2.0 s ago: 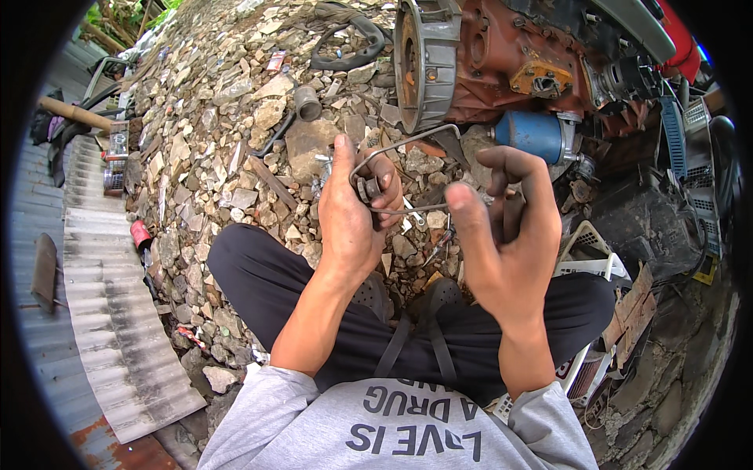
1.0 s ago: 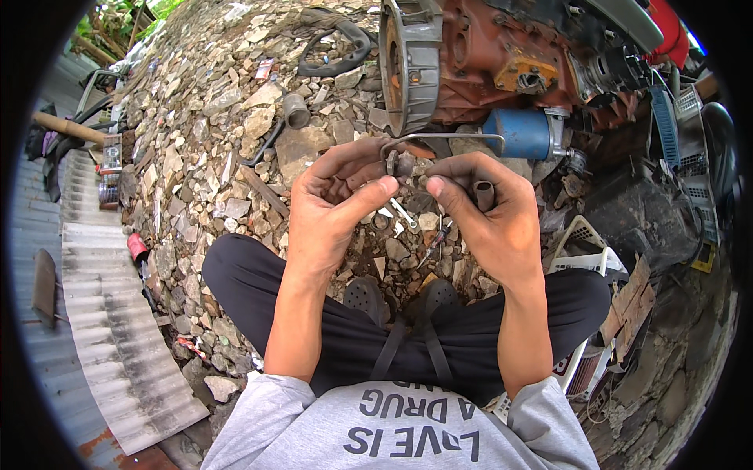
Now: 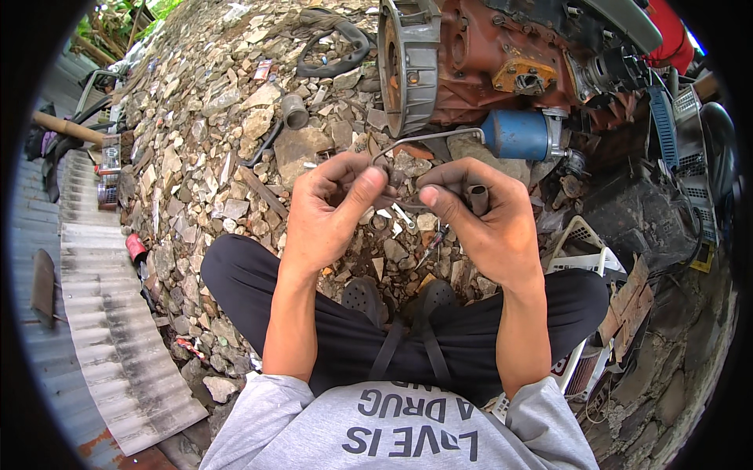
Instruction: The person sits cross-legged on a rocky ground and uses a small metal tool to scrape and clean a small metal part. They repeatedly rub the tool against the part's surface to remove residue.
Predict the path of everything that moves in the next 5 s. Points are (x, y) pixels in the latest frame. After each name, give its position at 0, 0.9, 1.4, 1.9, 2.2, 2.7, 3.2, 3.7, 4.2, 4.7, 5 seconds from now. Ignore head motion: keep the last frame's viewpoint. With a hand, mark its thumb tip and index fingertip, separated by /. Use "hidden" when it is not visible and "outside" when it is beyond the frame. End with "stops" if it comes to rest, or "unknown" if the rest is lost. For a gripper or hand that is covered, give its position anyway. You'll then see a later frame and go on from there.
bent wire clip with central metal nut: (392, 177) (379, 179) (376, 184) (375, 186) (381, 177) (379, 180) (379, 178) (384, 179) (402, 165) stops
rolled piece of brown sandpaper: (478, 199) (435, 228) (435, 230) (434, 239) (439, 235) (437, 237) (432, 235) (470, 185) (442, 191) (457, 186) (462, 186)
left hand: (372, 165)/(383, 170) (365, 165)/(380, 176) (364, 173)/(373, 167) (368, 185)/(373, 169) (364, 173)/(373, 171) (364, 175)/(370, 161) (368, 179)/(361, 150) (363, 170)/(369, 162) (380, 165)/(382, 158) (384, 167)/(380, 163) (381, 170)/(379, 165)
right hand: (425, 198)/(426, 190) (416, 218)/(409, 202) (417, 219)/(408, 201) (417, 227)/(407, 206) (422, 225)/(408, 204) (424, 225)/(407, 203) (426, 230)/(408, 203) (428, 176)/(443, 142) (399, 178)/(408, 160) (420, 164)/(423, 146) (419, 167)/(420, 153)

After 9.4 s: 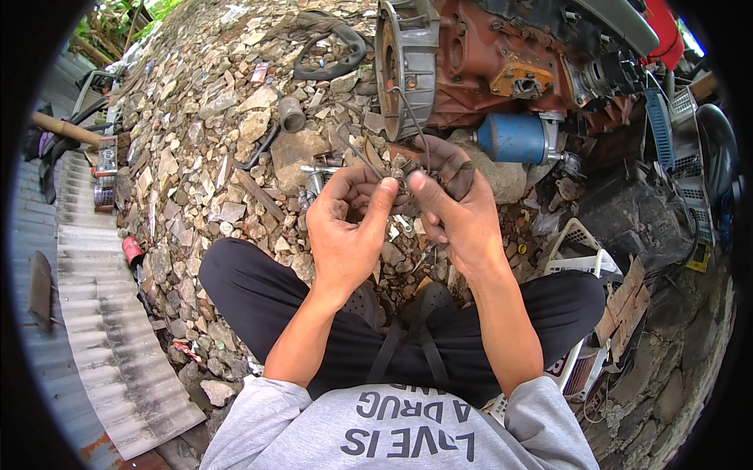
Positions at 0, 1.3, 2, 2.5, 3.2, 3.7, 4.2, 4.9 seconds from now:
bent wire clip with central metal nut: (404, 170) (408, 171) (406, 172) (361, 171) (377, 158) (386, 170) (381, 167) (394, 181)
rolled piece of brown sandpaper: (460, 181) (464, 179) (461, 180) (429, 214) (429, 197) (424, 204) (493, 172) (424, 179)
left hand: (391, 182)/(385, 183) (391, 181)/(384, 182) (394, 185)/(386, 175) (339, 171)/(366, 172) (364, 160)/(375, 156) (375, 173)/(380, 174) (356, 167)/(380, 169) (388, 189)/(381, 177)
right hand: (417, 173)/(421, 149) (424, 165)/(421, 145) (426, 165)/(414, 159) (388, 217)/(401, 221) (421, 193)/(428, 174) (424, 182)/(427, 168) (506, 149)/(494, 135) (417, 189)/(425, 172)

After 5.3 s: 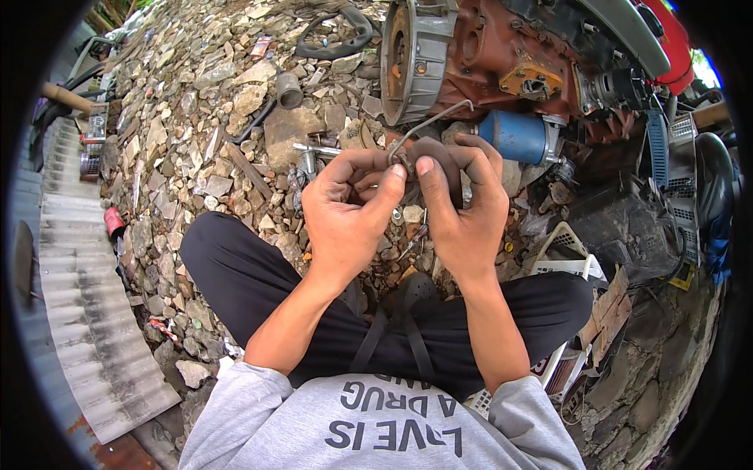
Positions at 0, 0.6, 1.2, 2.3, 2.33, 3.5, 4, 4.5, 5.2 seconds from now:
bent wire clip with central metal nut: (401, 162) (408, 166) (416, 172) (383, 150) (384, 150) (379, 148) (381, 151) (395, 152) (381, 156)
rolled piece of brown sandpaper: (438, 163) (438, 155) (447, 159) (461, 169) (462, 170) (499, 169) (492, 167) (438, 171) (406, 190)
left hand: (396, 170)/(390, 160) (399, 170)/(393, 163) (407, 178)/(400, 168) (371, 154)/(372, 149) (371, 154)/(372, 149) (368, 151)/(369, 148) (371, 153)/(371, 149) (380, 158)/(380, 152) (374, 164)/(368, 161)
right hand: (422, 165)/(435, 156) (419, 159)/(433, 155) (428, 156)/(438, 157) (490, 146)/(477, 136) (493, 144)/(478, 135) (511, 134)/(499, 131) (501, 138)/(482, 137) (427, 170)/(429, 154) (405, 178)/(406, 160)

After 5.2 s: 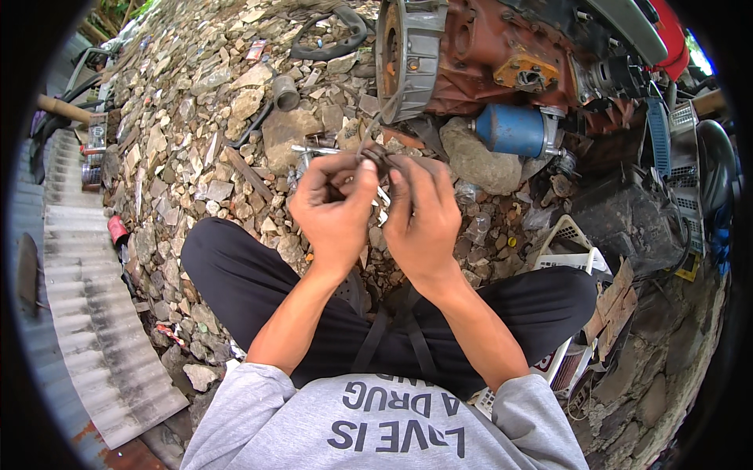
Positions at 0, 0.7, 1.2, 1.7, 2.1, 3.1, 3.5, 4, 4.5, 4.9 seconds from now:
bent wire clip with central metal nut: (373, 155) (367, 143) (363, 148) (355, 143) (362, 143) (361, 143) (365, 148) (376, 149) (392, 158) (394, 160)
rolled piece of brown sandpaper: (400, 188) (387, 173) (385, 166) (379, 165) (374, 157) (439, 148) (468, 154) (460, 170) (425, 180) (416, 177)
left hand: (366, 163)/(361, 161) (360, 152)/(356, 153) (358, 154)/(352, 150) (356, 154)/(351, 149) (355, 151)/(354, 147) (347, 144)/(350, 145) (355, 148)/(359, 149) (365, 152)/(367, 152) (380, 161)/(381, 157) (386, 164)/(383, 163)
right hand: (399, 176)/(399, 158) (393, 179)/(388, 140) (386, 185)/(373, 155) (387, 186)/(369, 155) (384, 192)/(375, 149) (431, 158)/(429, 137) (476, 144)/(474, 111) (460, 159)/(450, 121) (424, 167)/(425, 145) (416, 168)/(416, 144)

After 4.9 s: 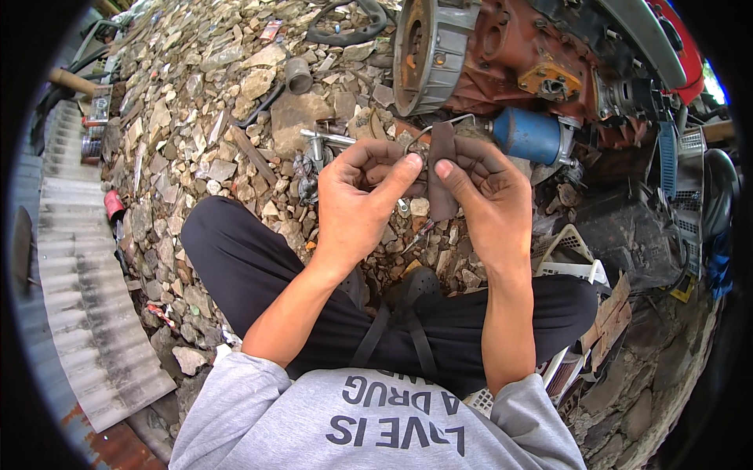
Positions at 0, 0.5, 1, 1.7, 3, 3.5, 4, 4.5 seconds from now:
bent wire clip with central metal nut: (420, 154) (421, 155) (399, 142) (387, 136) (384, 138) (393, 141) (413, 154) (418, 162)
rolled piece of brown sandpaper: (441, 174) (446, 177) (452, 169) (399, 194) (388, 192) (427, 178) (439, 174) (439, 153)
left hand: (413, 158)/(408, 156) (414, 160)/(407, 159) (389, 145)/(388, 146) (382, 139)/(372, 139) (371, 133)/(369, 140) (381, 135)/(383, 137) (405, 161)/(399, 162) (413, 171)/(406, 171)
right hand: (442, 165)/(443, 140) (451, 170)/(446, 157) (454, 157)/(456, 151) (414, 186)/(400, 179) (386, 196)/(386, 188) (419, 179)/(424, 175) (440, 167)/(449, 161) (437, 166)/(447, 160)

